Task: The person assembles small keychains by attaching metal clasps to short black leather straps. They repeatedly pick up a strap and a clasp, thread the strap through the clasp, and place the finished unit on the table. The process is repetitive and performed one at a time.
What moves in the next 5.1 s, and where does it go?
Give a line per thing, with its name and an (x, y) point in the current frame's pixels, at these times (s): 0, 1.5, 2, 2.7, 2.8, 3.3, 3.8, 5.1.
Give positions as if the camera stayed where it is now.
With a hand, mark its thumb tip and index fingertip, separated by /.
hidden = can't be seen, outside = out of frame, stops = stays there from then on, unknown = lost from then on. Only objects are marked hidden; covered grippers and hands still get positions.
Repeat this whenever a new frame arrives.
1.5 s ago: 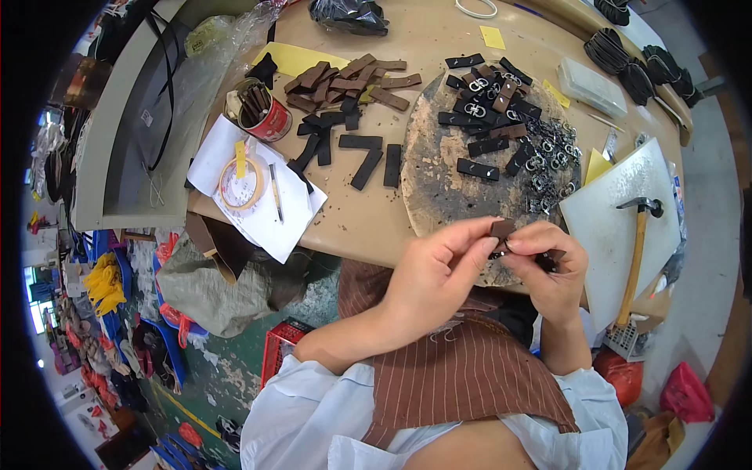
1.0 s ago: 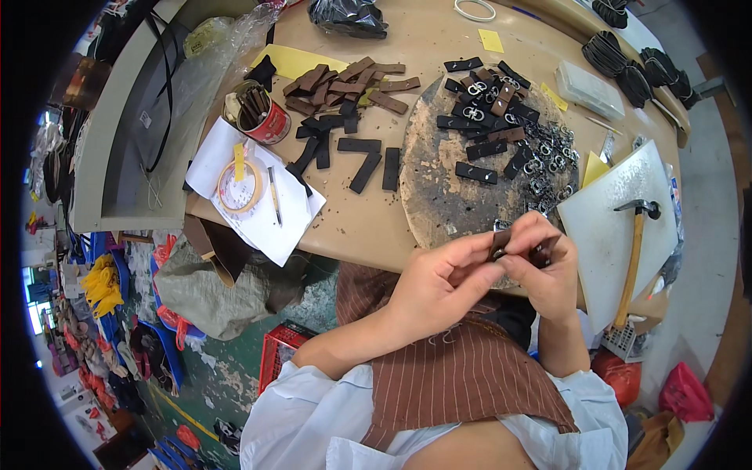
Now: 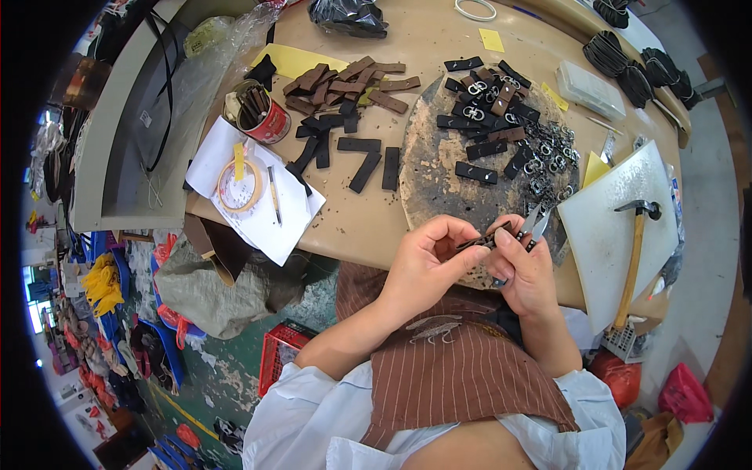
brown leather strap: (482, 241) (500, 236) (484, 222) (492, 229) (496, 236) (496, 241) (487, 242) (437, 107)
small thread snips: (528, 234) (492, 253) (517, 246) (506, 240) (520, 256) (521, 238) (515, 246) (538, 280)
left hand: (480, 254)/(478, 238) (468, 247)/(483, 223) (457, 231)/(467, 209) (465, 248)/(474, 223) (466, 252)/(477, 230) (469, 250)/(478, 230) (471, 253)/(477, 235) (482, 269)/(484, 251)
right hand: (503, 235)/(498, 227) (482, 260)/(488, 260) (502, 253)/(514, 246) (513, 238)/(513, 273) (521, 238)/(528, 278) (499, 247)/(498, 254) (492, 245)/(498, 252) (498, 293)/(495, 272)

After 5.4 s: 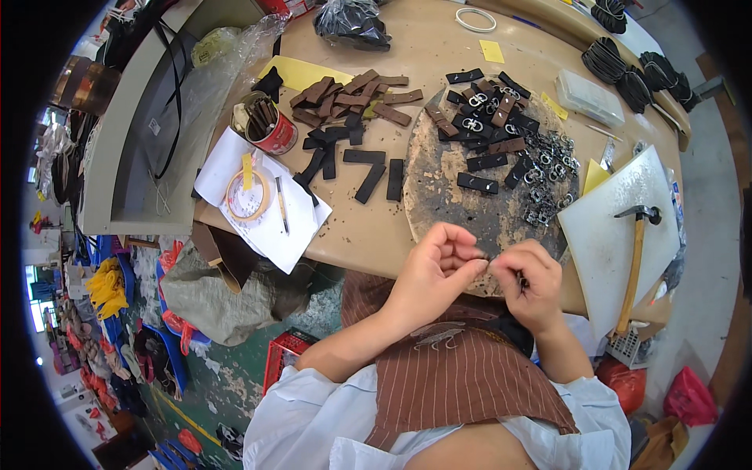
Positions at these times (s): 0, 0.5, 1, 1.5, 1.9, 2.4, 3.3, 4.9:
black leather strap: (370, 183) (370, 183) (370, 183) (373, 175) (415, 200) (489, 248) (487, 254) (489, 274)
small thread snips: (522, 280) (524, 279) (522, 295) (534, 244) (522, 245) (543, 270) (529, 265) (532, 269)
silver metal clasp: (489, 260) (484, 282) (480, 306) (502, 256) (489, 243) (497, 273) (488, 265) hidden
left hand: (480, 266)/(474, 244) (476, 283)/(478, 226) (478, 299)/(486, 265) (374, 186)/(367, 168) (372, 183)/(371, 171) (477, 252)/(489, 230) (477, 269)/(487, 248) (482, 288)/(480, 271)
right hand: (493, 266)/(499, 262) (491, 297)/(486, 271) (486, 313)/(487, 298) (504, 251)/(509, 238) (494, 251)/(491, 236) (500, 281)/(515, 268) (491, 271)/(503, 254) (491, 282)/(487, 260)

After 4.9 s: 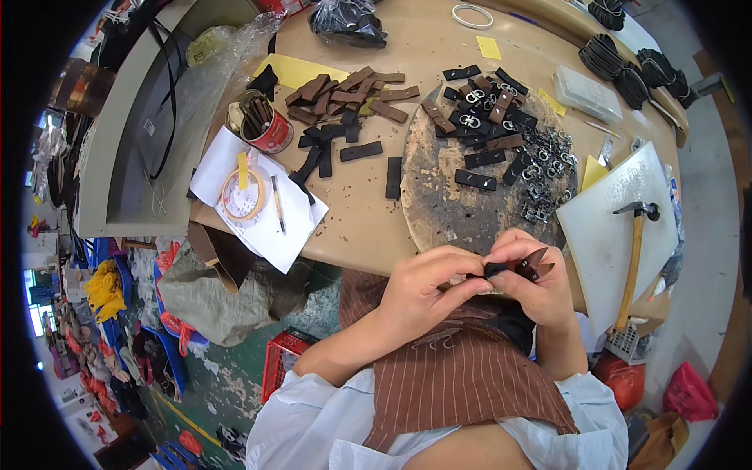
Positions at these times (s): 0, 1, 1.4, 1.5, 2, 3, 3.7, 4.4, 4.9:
black leather strap: (489, 271) (485, 259) (487, 278) (489, 284) (481, 270) (489, 238) (481, 230) (496, 253) (496, 250)
small thread snips: (532, 267) (535, 248) (538, 272) (537, 273) (543, 302) (492, 262) (510, 253) (510, 262) (520, 244)
silver metal clasp: hidden (489, 265) (492, 281) (494, 286) hidden hidden hidden hidden hidden
left hand: (482, 286)/(480, 268) (471, 270)/(472, 254) (477, 288)/(477, 273) (479, 292)/(478, 278) (467, 269)/(486, 251) (465, 255)/(478, 223) (459, 245)/(467, 213) (466, 264)/(483, 236) (467, 264)/(480, 238)
right hand: (491, 280)/(486, 258) (506, 268)/(507, 249) (501, 287)/(505, 269) (502, 290)/(506, 273) (509, 277)/(505, 270) (481, 271)/(487, 258) (494, 259)/(506, 252) (514, 274)/(514, 294) (501, 258)/(498, 262)

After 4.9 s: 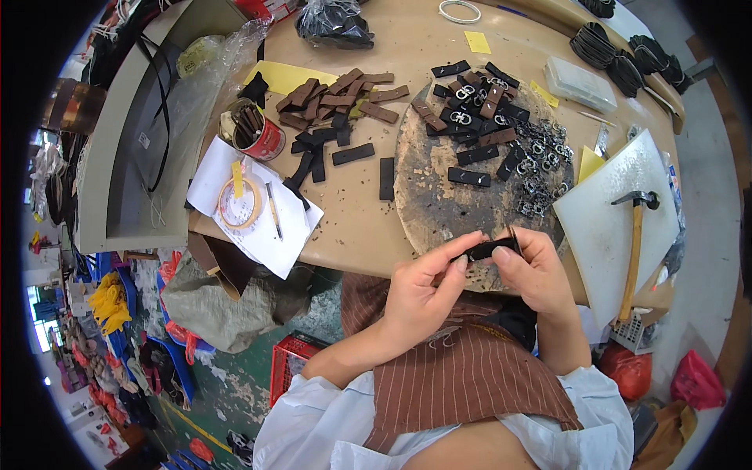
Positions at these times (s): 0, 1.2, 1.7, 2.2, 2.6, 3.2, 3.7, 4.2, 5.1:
black leather strap: (490, 248) (448, 156) stops
black leather strap: (387, 179) (387, 179) (387, 179) (387, 179) (387, 179) (387, 179) (387, 179) (389, 180) (481, 232)
small thread snips: (515, 241) (535, 172) (527, 239) (528, 272) (526, 277) (523, 268) (522, 271) (538, 244) (538, 269)
silver metal clasp: hidden hidden (491, 239) (489, 264) (486, 250) (483, 293) (483, 279) (497, 251) (491, 272)
left hand: (462, 263)/(474, 237) (455, 236)/(453, 209) (484, 246)/(488, 229) (479, 260)/(483, 251) (478, 257)/(477, 239) (477, 285)/(479, 235) (476, 268)/(485, 239) (392, 175)/(374, 159) (474, 239)/(475, 218)
right hand: (496, 256)/(493, 260) (525, 175)/(530, 163) (502, 235)/(501, 227) (490, 274)/(493, 256) (492, 257)/(500, 257) (488, 297)/(485, 283) (489, 286)/(488, 267) (500, 254)/(506, 236) (498, 278)/(504, 264)

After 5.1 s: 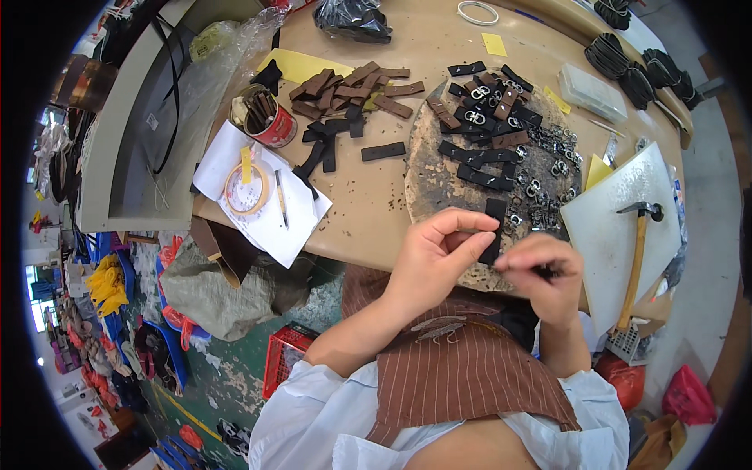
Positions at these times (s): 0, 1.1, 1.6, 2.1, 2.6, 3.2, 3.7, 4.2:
black leather strap: (492, 230) (495, 241) (500, 251) (500, 254) (496, 257) (495, 249) (489, 259) (485, 231)
small thread snips: (545, 271) (545, 259) (545, 263) (544, 255) (529, 256) (536, 250) (550, 281) hidden
silver metal clasp: (499, 271) (497, 253) (499, 264) (493, 268) (492, 261) (495, 250) hidden hidden
left hand: (484, 237)/(486, 216) (483, 248)/(490, 230) (491, 274)/(499, 246) (493, 279)/(494, 221) (486, 268)/(487, 218) (482, 256)/(483, 243) (479, 253)/(493, 234) (463, 237)/(474, 210)
right hand: (506, 278)/(513, 264) (503, 263)/(507, 250) (502, 273)/(509, 257) (503, 275)/(503, 239) (499, 260)/(498, 249) (501, 257)/(498, 245) (506, 265)/(503, 249) (508, 277)/(508, 259)

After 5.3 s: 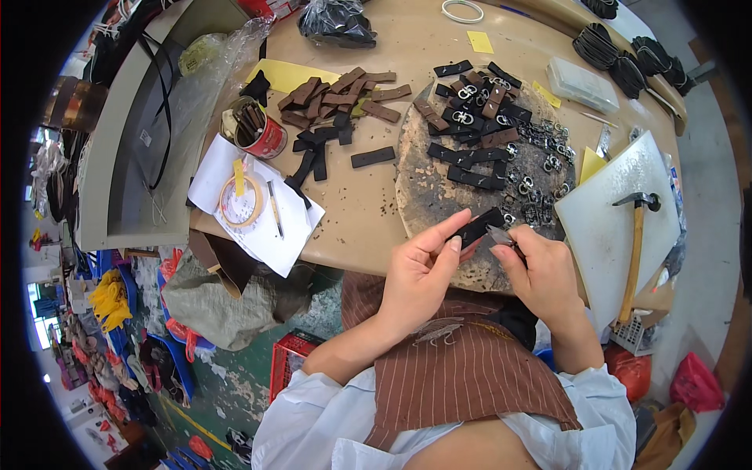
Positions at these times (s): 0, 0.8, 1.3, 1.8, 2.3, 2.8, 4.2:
black leather strap: (478, 228) (491, 240) (488, 252) (454, 141) (448, 139) (456, 151) (448, 153)
small thread snips: (506, 241) (516, 232) (517, 254) (526, 187) (534, 198) (546, 214) (505, 275)
left hand: (458, 243)/(466, 212) (465, 253)/(480, 228) (473, 262)/(479, 239) (454, 163)/(442, 139) (460, 206)/(462, 188) (439, 140)/(438, 128) (465, 280)/(463, 255)
right hand: (496, 251)/(510, 243) (501, 242)/(495, 246) (494, 252)/(509, 261) (530, 195)/(533, 172) (528, 203)/(535, 183) (524, 213)/(532, 208) (477, 281)/(486, 270)

